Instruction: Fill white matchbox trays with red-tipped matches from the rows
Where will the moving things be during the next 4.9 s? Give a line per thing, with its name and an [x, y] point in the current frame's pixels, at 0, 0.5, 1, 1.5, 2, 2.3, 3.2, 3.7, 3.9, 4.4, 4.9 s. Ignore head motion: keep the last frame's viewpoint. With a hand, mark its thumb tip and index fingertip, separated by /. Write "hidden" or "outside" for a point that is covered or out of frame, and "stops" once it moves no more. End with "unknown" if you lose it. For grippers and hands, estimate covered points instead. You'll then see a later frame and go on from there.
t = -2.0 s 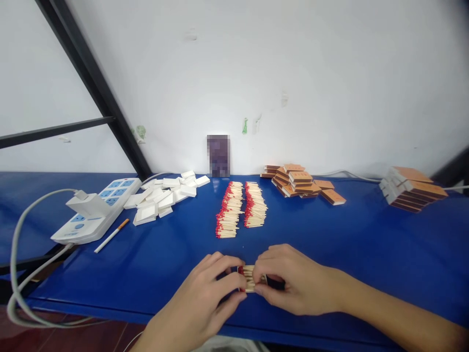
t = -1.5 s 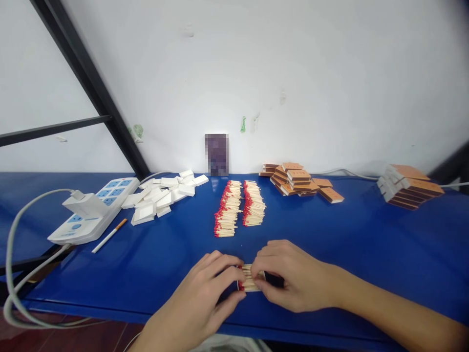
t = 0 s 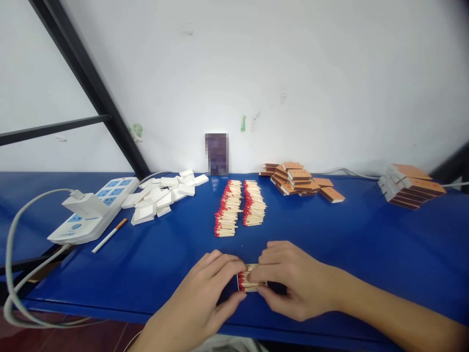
white matchbox tray filled with matches: [250, 278] [251, 278] [250, 278] [252, 277] [252, 278] [247, 267] [248, 268] [246, 272] [244, 272] [245, 278] [247, 272]
orange matchbox sleeve: [333, 195] [333, 195] [333, 195] [333, 195] [332, 193] [284, 248] [271, 264] [266, 269] [264, 268] [254, 275] [255, 269]
left hand: [242, 291]/[250, 278] [242, 291]/[252, 274] [242, 292]/[251, 279] [239, 290]/[250, 280] [240, 291]/[249, 282] [237, 281]/[244, 274] [237, 283]/[248, 274] [237, 286]/[248, 253] [238, 287]/[249, 255] [246, 298]/[251, 267] [230, 278]/[253, 258]
right hand: [263, 288]/[261, 294] [260, 277]/[257, 284] [261, 277]/[263, 286] [288, 204]/[292, 216] [320, 195]/[329, 200] [288, 251]/[294, 252] [276, 280]/[267, 269] [272, 283]/[264, 276] [269, 281]/[263, 276] [259, 290]/[256, 289] [261, 279]/[256, 273]

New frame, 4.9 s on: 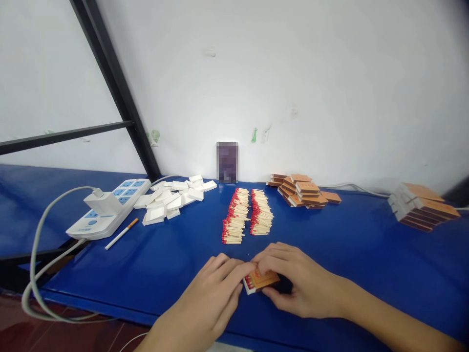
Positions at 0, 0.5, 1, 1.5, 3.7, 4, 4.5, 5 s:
orange matchbox sleeve: [264, 278] [260, 283] [260, 284] [258, 283] [425, 228] [422, 230] stops
left hand: [238, 285]/[261, 266] [242, 289]/[262, 268] [243, 294]/[259, 268] [243, 293]/[260, 266] unknown
right hand: [269, 290]/[264, 283] [264, 298]/[261, 292] [264, 297]/[257, 295] [268, 287]/[258, 294] [422, 233]/[412, 225] [364, 243]/[352, 239] [255, 257]/[256, 265] [268, 233]/[268, 232]

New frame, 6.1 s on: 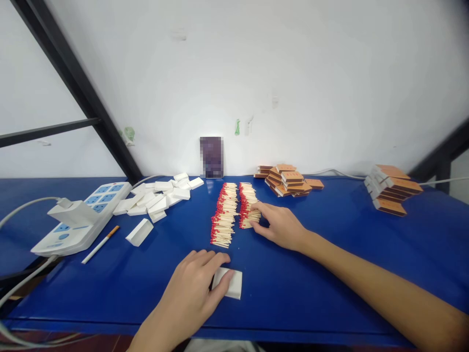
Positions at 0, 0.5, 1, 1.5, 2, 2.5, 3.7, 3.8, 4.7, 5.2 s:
small bunch of red-tipped matches: [248, 223] [248, 225] [251, 233] [251, 236] [250, 239] stops
left hand: [228, 268]/[231, 266] [228, 269]/[232, 263] [229, 272]/[232, 264] [231, 272]/[235, 266] stops
right hand: [253, 221]/[250, 212] [256, 225]/[250, 222] [256, 238]/[251, 234] [253, 240]/[249, 236] [251, 242]/[252, 242] [263, 246]/[246, 239] [257, 239]/[249, 239] [257, 239]/[250, 239] [257, 231]/[258, 236] [253, 236]/[252, 239]

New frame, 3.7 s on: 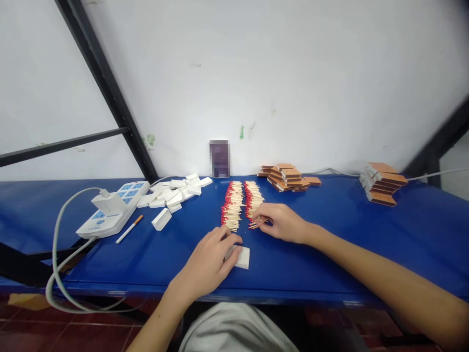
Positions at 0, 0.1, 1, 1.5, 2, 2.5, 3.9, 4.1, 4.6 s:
right hand: [262, 224]/[255, 223] [261, 224]/[255, 224] [261, 218]/[263, 221] [258, 220]/[257, 223] [263, 221]/[254, 221] [264, 221]/[263, 224] [265, 229]/[263, 230] [265, 229]/[265, 233] [265, 232]/[263, 235]

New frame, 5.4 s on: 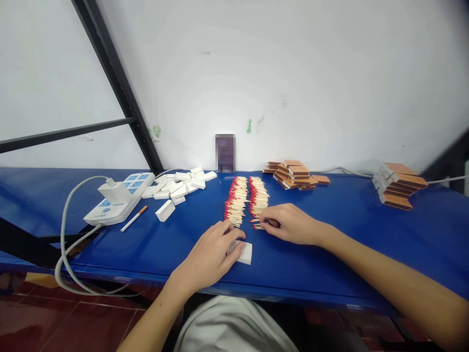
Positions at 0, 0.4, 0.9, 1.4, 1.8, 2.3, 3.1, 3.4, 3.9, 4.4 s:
right hand: [263, 225]/[266, 230] [263, 222]/[260, 225] [263, 222]/[263, 226] [265, 222]/[267, 227] [265, 223]/[269, 227] [265, 223]/[268, 228] [266, 217]/[265, 220] [267, 217]/[268, 222] [262, 218]/[262, 221] [263, 220]/[261, 223]

